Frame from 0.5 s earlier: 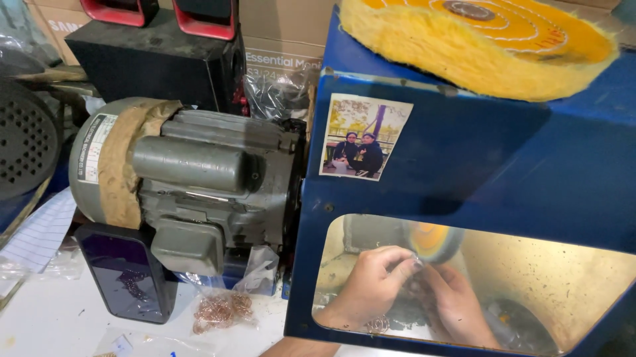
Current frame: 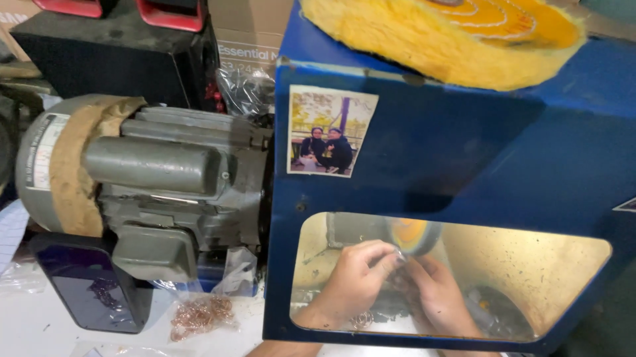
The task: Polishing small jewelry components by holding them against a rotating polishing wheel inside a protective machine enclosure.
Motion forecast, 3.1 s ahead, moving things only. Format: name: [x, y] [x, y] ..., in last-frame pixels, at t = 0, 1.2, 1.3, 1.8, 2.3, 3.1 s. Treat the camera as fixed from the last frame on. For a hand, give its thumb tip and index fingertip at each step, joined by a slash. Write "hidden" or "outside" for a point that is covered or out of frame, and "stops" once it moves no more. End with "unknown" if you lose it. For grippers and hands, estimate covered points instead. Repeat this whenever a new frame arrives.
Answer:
small metal jewelry piece: [400, 256] [405, 271] [403, 270] [397, 258] [401, 268] [399, 260]
left hand: [401, 256]/[405, 263] [407, 278]/[407, 278] [405, 273]/[406, 276] [398, 254]/[404, 265] [397, 268]/[398, 268] [400, 259]/[404, 260]
right hand: [401, 256]/[387, 256] [406, 269]/[395, 277] [405, 266]/[393, 275] [404, 261]/[395, 273] [406, 277]/[401, 269] [404, 269]/[395, 266]

